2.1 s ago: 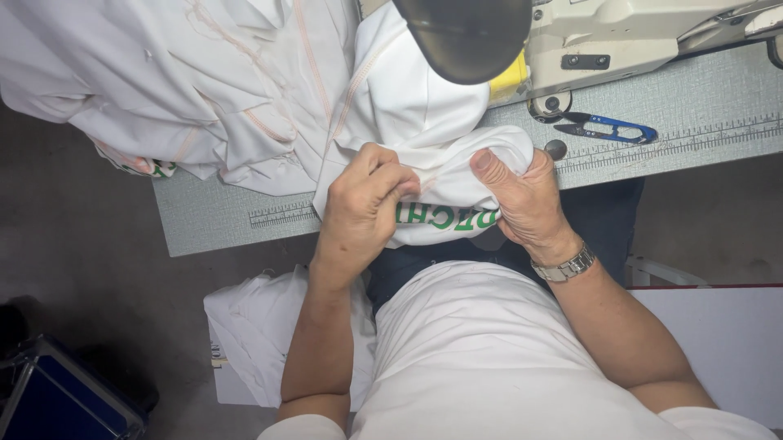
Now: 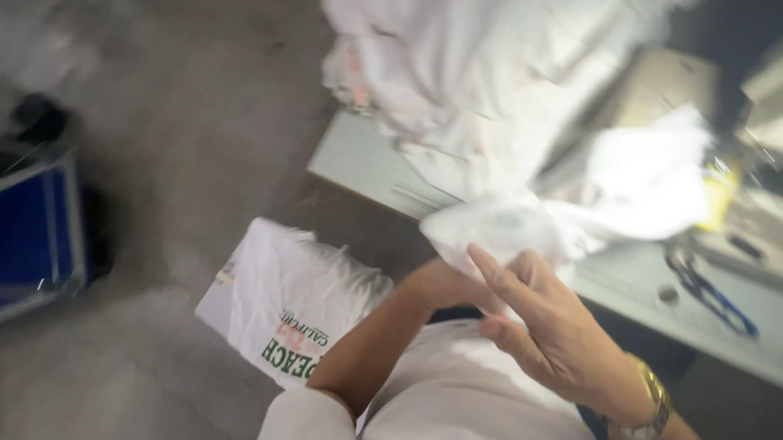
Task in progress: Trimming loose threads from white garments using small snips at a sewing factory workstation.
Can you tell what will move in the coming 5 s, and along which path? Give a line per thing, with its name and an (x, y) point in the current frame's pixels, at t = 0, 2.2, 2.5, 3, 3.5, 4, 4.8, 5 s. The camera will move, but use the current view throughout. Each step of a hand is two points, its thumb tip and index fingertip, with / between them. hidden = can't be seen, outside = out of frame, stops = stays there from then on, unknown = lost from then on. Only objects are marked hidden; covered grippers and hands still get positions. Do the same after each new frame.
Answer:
white T-shirt with green print: (569, 214) (527, 203) (518, 205) (447, 165) (472, 191) (567, 198) (578, 200) (571, 200)
blue thread snips: (712, 296) (712, 296) (712, 296) (712, 296) (674, 272) (671, 284) (642, 257) (629, 266)
left hand: (496, 305)/(524, 278) (487, 185)/(488, 175) (471, 186)/(471, 169) (372, 141)/(362, 110) (394, 201)/(401, 188) (587, 205)/(572, 222) (596, 213)/(609, 205) (586, 214)/(594, 210)

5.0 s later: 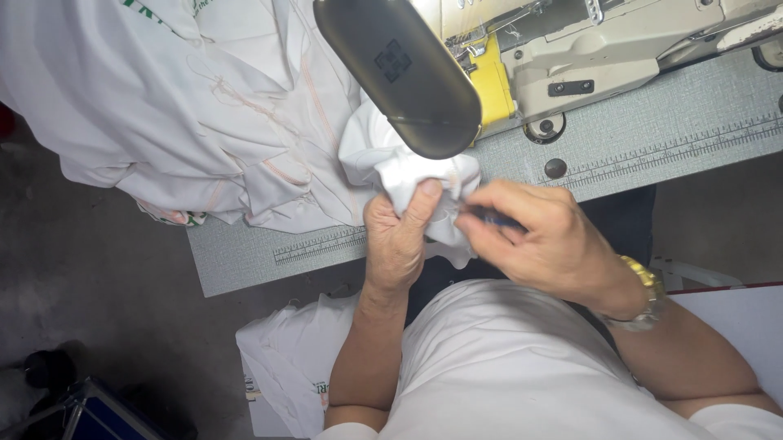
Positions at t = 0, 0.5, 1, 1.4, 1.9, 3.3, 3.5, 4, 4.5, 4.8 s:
white T-shirt with green print: (414, 177) (416, 189) (419, 188) (419, 182) (418, 181) (415, 182) (417, 185) (418, 184) (428, 190) (436, 197)
blue thread snips: (495, 216) (500, 164) (498, 210) (487, 207) (492, 210) (496, 213) (504, 226) (504, 226) (514, 226) (581, 219)
left hand: (433, 183)/(442, 170) (440, 217)/(446, 205) (425, 183)/(434, 202) (422, 187)/(439, 184) (446, 201)/(444, 192) (446, 212)/(450, 202) (454, 222)/(448, 232) (461, 220)/(447, 228) (465, 225)/(457, 239) (449, 232)/(450, 223)
right hand: (467, 225)/(468, 210) (452, 184)/(455, 177) (474, 207)/(470, 190) (462, 211)/(454, 188) (462, 210)/(464, 198) (468, 219)/(468, 213) (473, 230)/(480, 230) (478, 227)/(468, 218) (479, 228)/(485, 235) (520, 225)/(528, 227)

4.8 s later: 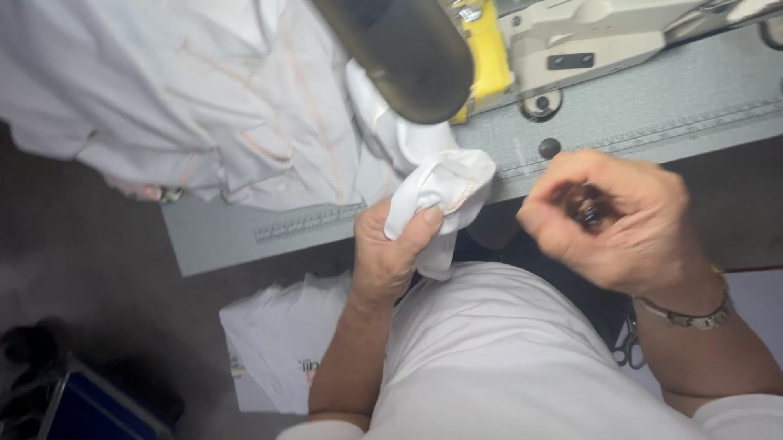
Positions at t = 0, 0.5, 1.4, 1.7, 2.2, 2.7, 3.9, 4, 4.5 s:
white T-shirt with green print: (431, 177) (415, 168) (411, 170) (414, 170) (407, 146) (423, 172) (421, 158) stops
blue thread snips: (585, 205) (517, 209) (485, 168) (490, 169) (491, 180) (702, 89) (497, 201) stops
left hand: (444, 215)/(445, 206) (435, 185)/(427, 177) (410, 149)/(418, 154) (422, 151)/(425, 141) (422, 159)/(426, 152) (413, 171)/(411, 193) (427, 177)/(433, 176) (426, 177)/(432, 176) (447, 187)/(438, 179)
right hand: (519, 210)/(527, 212) (471, 174)/(465, 182) (449, 173)/(441, 142) (455, 169)/(453, 152) (457, 180)/(451, 161) (623, 108)/(594, 152) (470, 209)/(465, 180) stops

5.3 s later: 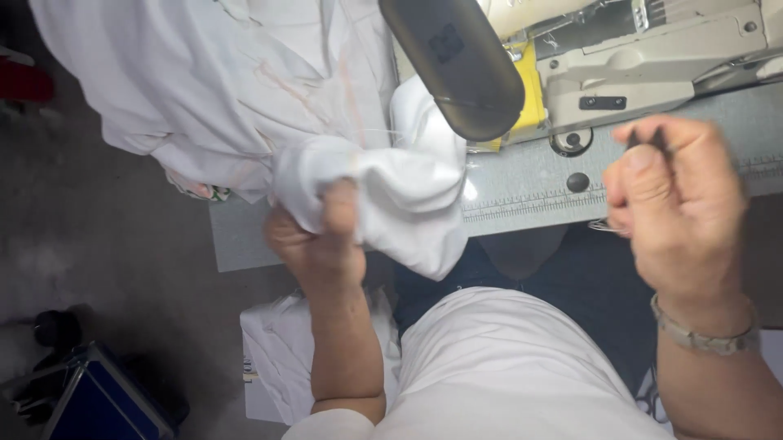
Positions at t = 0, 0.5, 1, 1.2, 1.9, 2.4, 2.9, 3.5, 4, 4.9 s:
white T-shirt with green print: (398, 183) (436, 177) (440, 181) (444, 185) (446, 185) (451, 188) (446, 189) (453, 196) (446, 185) (451, 183)
blue thread snips: (648, 144) (513, 223) (512, 218) (509, 221) (515, 221) (517, 224) (508, 228) (502, 245) (497, 260) (507, 261)
left hand: (362, 189)/(342, 168) (454, 201)/(452, 196) (460, 199)/(461, 182) (462, 204)/(461, 201) (461, 208)/(456, 208) (468, 212)/(460, 227) (457, 216)/(435, 240) (473, 236)/(471, 236) (454, 233)/(451, 243) (470, 231)/(459, 248)
right hand: (622, 157)/(616, 147) (485, 222)/(480, 205) (485, 210)/(482, 200) (483, 214)/(485, 208) (486, 216)/(483, 206) (486, 218)/(486, 217) (483, 219)/(481, 228) (518, 212)/(520, 229) (470, 245)/(476, 226) (494, 230)/(496, 230)

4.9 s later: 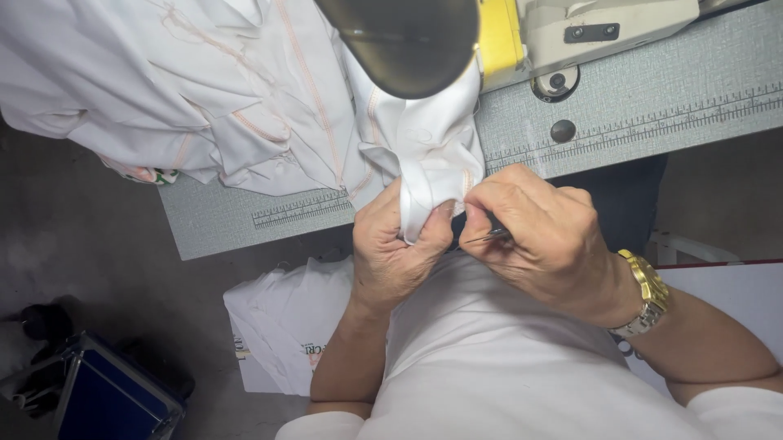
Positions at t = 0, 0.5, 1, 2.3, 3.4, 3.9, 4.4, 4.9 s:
white T-shirt with green print: (422, 147) (423, 152) (414, 146) (416, 150) (412, 144) (251, 149) (376, 123) (382, 136)
blue thread snips: (489, 236) (553, 198) hidden (485, 212) (614, 137) (554, 155) (505, 217) (523, 188)
left hand: (447, 202)/(435, 221) (439, 218)/(419, 228) (418, 195)/(405, 214) (432, 198)/(433, 192) (413, 201)/(416, 205) (66, 202)/(17, 276) (420, 171)/(421, 179) (414, 174)/(413, 203)
right hand: (473, 201)/(476, 201) (514, 165)/(519, 179) (565, 185)/(546, 152) (460, 220)/(452, 203) (566, 112)/(558, 134) (501, 131)/(498, 121) (463, 178)/(456, 172) (486, 152)/(490, 160)

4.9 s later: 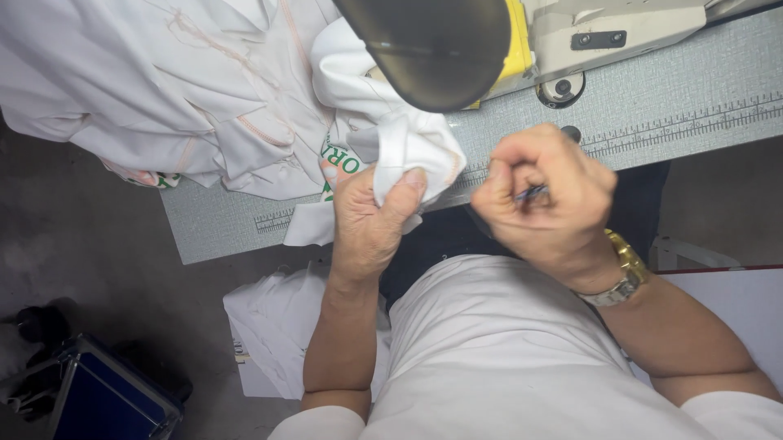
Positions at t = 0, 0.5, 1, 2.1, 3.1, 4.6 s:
white T-shirt with green print: (389, 141) (381, 136) (465, 193) (443, 160) (430, 153) (441, 154)
blue thread snips: (531, 193) (529, 226) (600, 198) (583, 177) (515, 220) (514, 213)
left hand: (421, 178)/(419, 207) (409, 179)/(413, 168) (488, 243)/(452, 161) (444, 190)/(447, 201) (449, 189)/(446, 202) (463, 201)/(452, 219)
right hand: (495, 158)/(498, 165) (464, 216)/(461, 180) (523, 213)/(509, 222) (520, 139)/(519, 125) (485, 220)/(484, 194) (491, 210)/(492, 207)

